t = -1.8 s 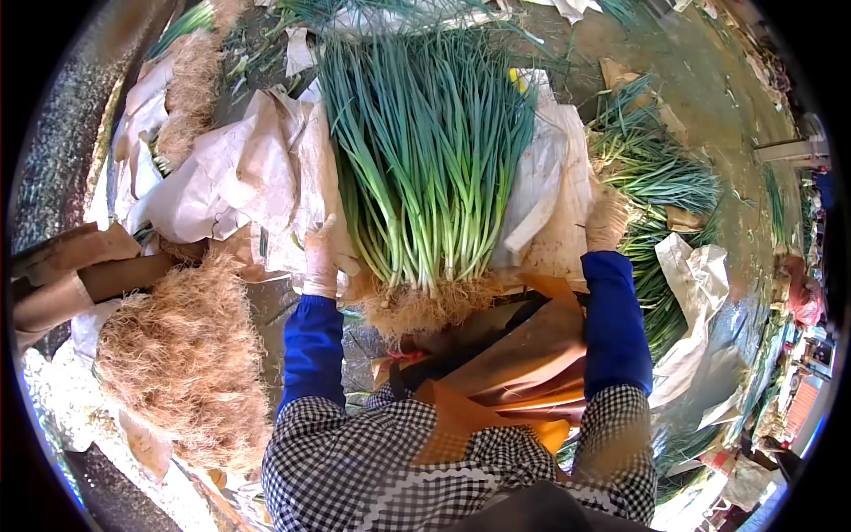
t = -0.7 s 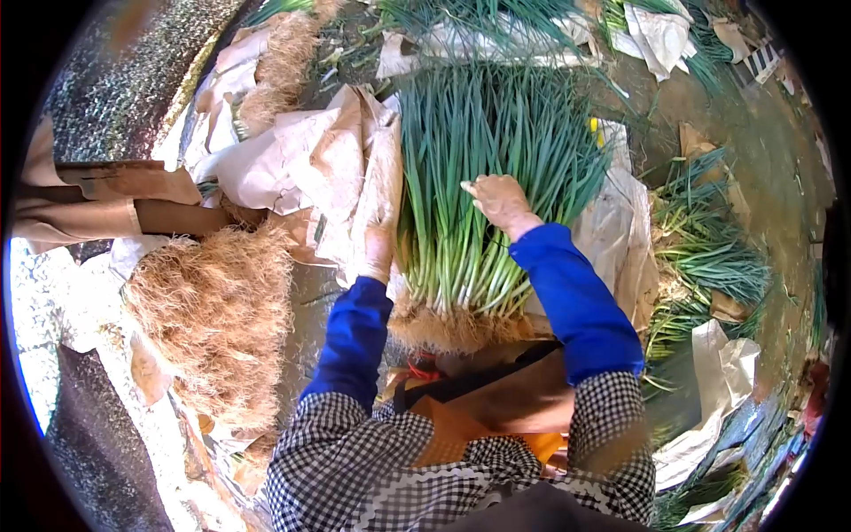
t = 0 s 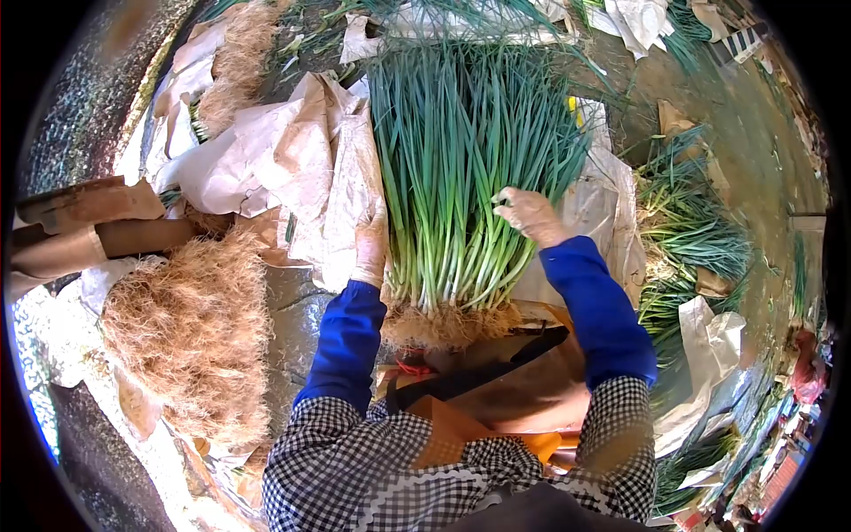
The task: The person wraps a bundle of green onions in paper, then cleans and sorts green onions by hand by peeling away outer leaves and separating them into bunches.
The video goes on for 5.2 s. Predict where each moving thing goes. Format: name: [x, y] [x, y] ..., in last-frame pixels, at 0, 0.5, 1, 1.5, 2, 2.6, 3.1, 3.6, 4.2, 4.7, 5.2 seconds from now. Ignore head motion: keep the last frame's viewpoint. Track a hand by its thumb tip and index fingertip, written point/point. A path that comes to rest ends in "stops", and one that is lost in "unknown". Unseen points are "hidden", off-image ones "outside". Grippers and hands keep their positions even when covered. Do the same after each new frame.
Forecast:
off-white wrapping sheet: [596, 219] [598, 215] [587, 244] [599, 223] [575, 237] [596, 217] [575, 237] [569, 241] [590, 225] [473, 191] [458, 197]
left hand: [379, 205]/[383, 198] [381, 208]/[383, 203] [387, 206]/[391, 200] [384, 205]/[386, 199] [388, 204]/[390, 199] [379, 210]/[382, 201] [390, 209]/[393, 203] [389, 205]/[391, 197] [370, 207]/[366, 204] [444, 217]/[450, 215] [445, 205]/[445, 210]
right hand: [497, 210]/[500, 204] [503, 203]/[504, 200] [592, 456]/[599, 454] [498, 223]/[498, 223] [608, 225]/[605, 228] [507, 208]/[509, 209] [590, 233]/[590, 232] [544, 166]/[542, 168] [616, 237]/[626, 229] [460, 268]/[455, 242] [463, 262]/[461, 250]

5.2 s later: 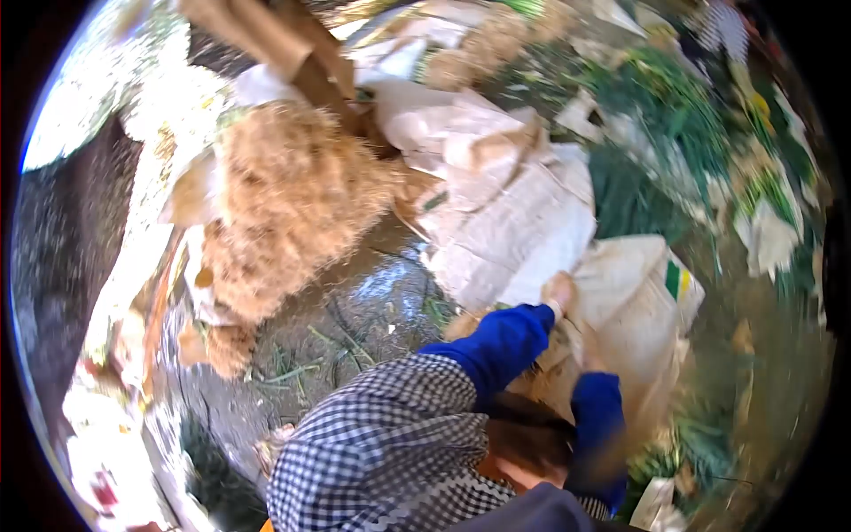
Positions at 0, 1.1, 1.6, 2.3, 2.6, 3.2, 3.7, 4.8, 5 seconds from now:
large bundle of cleaned green onions: [578, 273] [184, 377] [164, 326] [204, 289] [213, 297] hidden hidden hidden hidden
off-white wrapping sheet: [585, 279] [149, 411] [142, 314] [186, 274] [198, 270] hidden hidden hidden hidden
white woven sack sheet: [656, 508] [656, 508] [656, 508] [656, 508] [656, 508] [656, 508] outside [721, 365] [658, 269]
left hand: [565, 279]/[561, 283] [135, 476]/[115, 434] [115, 334]/[115, 322] [170, 282]/[176, 279] [185, 281]/[193, 282] [509, 452]/[527, 434] [621, 484]/[642, 470] [627, 218]/[647, 222] [519, 253]/[529, 251]
right hand: [567, 322]/[567, 314] [301, 446]/[290, 407] [213, 363]/[213, 350] [231, 316]/[237, 314] [235, 296]/[232, 290] [561, 490]/[567, 485] outside [635, 469]/[639, 464] [614, 397]/[613, 395]

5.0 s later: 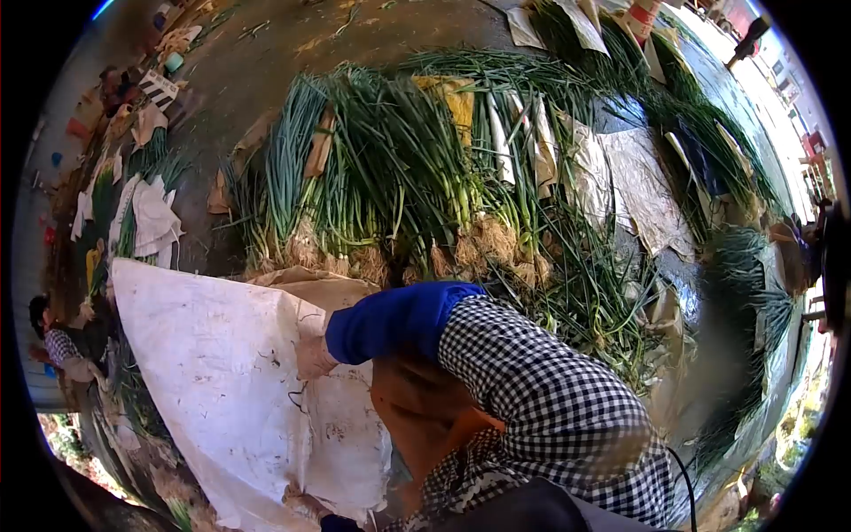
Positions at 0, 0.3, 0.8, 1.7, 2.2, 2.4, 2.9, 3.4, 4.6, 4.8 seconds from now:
white woven sack sheet: [226, 386] [295, 386] [306, 380] [317, 357] stops
armful of uncleaned green onions: [293, 173] [293, 173] [293, 173] [291, 205] [296, 195] [298, 196] [357, 171] [510, 164] [442, 148] [442, 148]
yellow and tan sack with a hole: [250, 149] [250, 149] [250, 149] [250, 149] [250, 149] [250, 149] [250, 149] [250, 149] [350, 23] [291, 48]
left hand: [313, 478]/[306, 472] [336, 473]/[339, 476] [365, 460]/[350, 454] [263, 234]/[248, 250] [267, 233]/[266, 241] [267, 239]/[274, 237] [367, 157]/[369, 164] [542, 201]/[533, 204] [206, 132]/[198, 120] [192, 234]/[153, 195]
right hand: [307, 368]/[308, 366] [345, 371]/[346, 368] [354, 316]/[350, 311] [325, 230]/[344, 221] [327, 225]/[336, 227] [333, 210]/[331, 223] [399, 173]/[383, 178] [552, 169]/[538, 172] outside outside

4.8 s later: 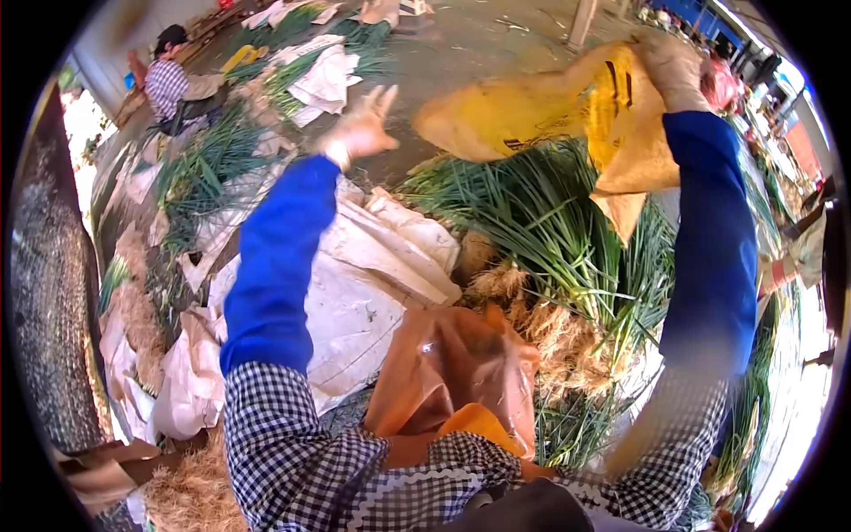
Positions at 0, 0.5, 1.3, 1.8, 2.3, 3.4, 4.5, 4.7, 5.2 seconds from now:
white woven sack sheet: [359, 286] [359, 286] [359, 286] [359, 286] [389, 262] [360, 368] hidden hidden hidden
yellow and tan sack with a hole: [578, 113] [384, 128] [303, 327] [299, 312] [309, 294] [354, 288] [353, 298] stops
small handful of green onions: hidden hidden hidden hidden hidden [597, 312] [594, 352] [575, 365] [564, 364]
left hand: [400, 140]/[400, 85] [241, 131]/[249, 132] [281, 426]/[279, 418] [359, 277]/[344, 280] [327, 280]/[327, 278] [368, 304]/[357, 293] [575, 396]/[578, 390] [559, 403]/[565, 396] [550, 396]/[554, 392]
right hand: [634, 37]/[632, 28] outside [348, 339]/[351, 339] [390, 337]/[391, 341] [405, 286]/[412, 265] [597, 330]/[600, 326] [597, 387]/[589, 377] [586, 384]/[571, 377] [587, 426]/[582, 425]

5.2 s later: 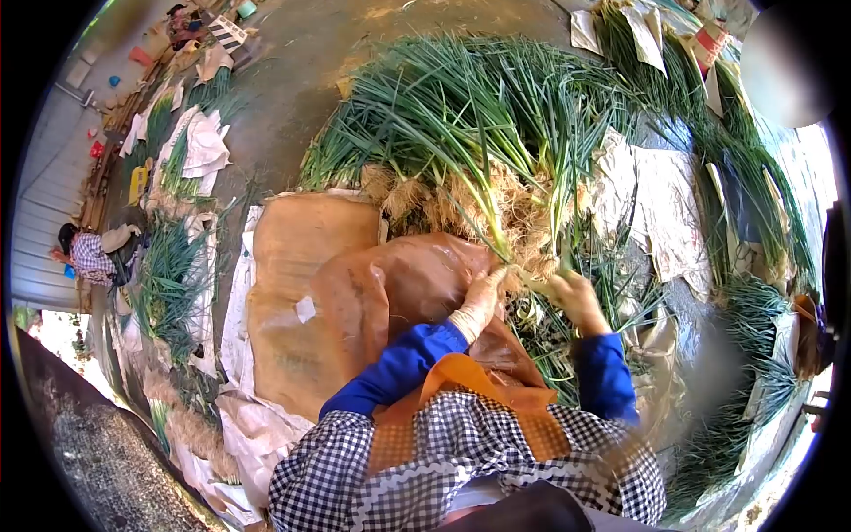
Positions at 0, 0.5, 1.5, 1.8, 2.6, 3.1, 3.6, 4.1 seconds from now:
small handful of green onions: [492, 229] [487, 228] [466, 229] [467, 236] [443, 235] [457, 239] [464, 251] [487, 254]
left hand: [503, 267]/[507, 262] [504, 277]/[508, 268] [494, 277]/[487, 267] [498, 284]/[497, 271] [485, 274]/[490, 268] [498, 282]/[496, 270] stops
right hand: [558, 276]/[554, 278] [506, 250]/[511, 247] [485, 237]/[481, 240] [499, 233]/[496, 239] [515, 224]/[510, 247] [487, 265]/[487, 242] [541, 295]/[542, 290] [531, 285]/[528, 281]

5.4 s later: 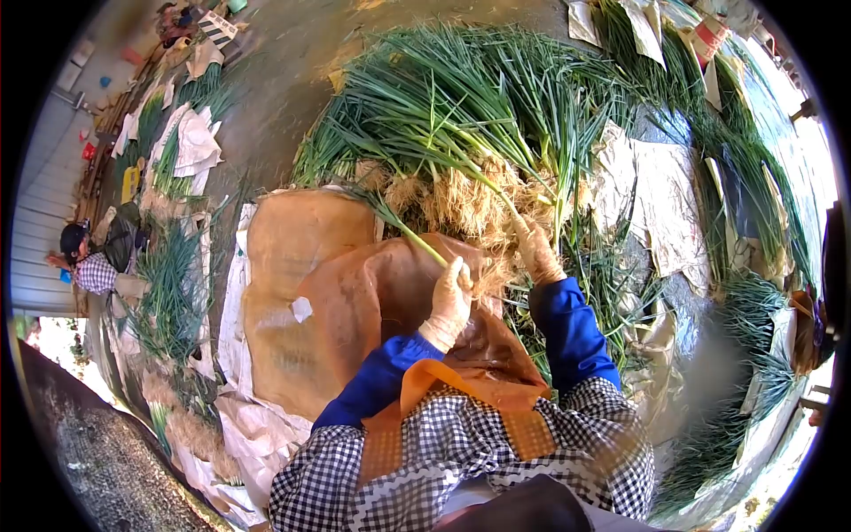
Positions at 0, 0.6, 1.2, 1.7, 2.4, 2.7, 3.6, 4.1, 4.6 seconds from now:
small handful of green onions: [428, 249] [413, 235] [449, 264] [465, 263] [446, 241] [461, 236] [495, 258] stops
left hand: [459, 261]/[461, 267] [457, 241]/[465, 234] [489, 277]/[493, 270] [490, 282]/[491, 274] [473, 268]/[475, 255] [486, 256]/[485, 248] [536, 288]/[534, 280] [530, 281]/[530, 280] [529, 292]/[526, 289]
right hand: [509, 222]/[501, 228] [471, 150]/[496, 148] [487, 257]/[493, 251] [495, 266]/[498, 258] [517, 360]/[520, 347] [552, 243]/[565, 243] [531, 251]/[527, 256] [628, 309]/[616, 317] [534, 231]/[536, 240]

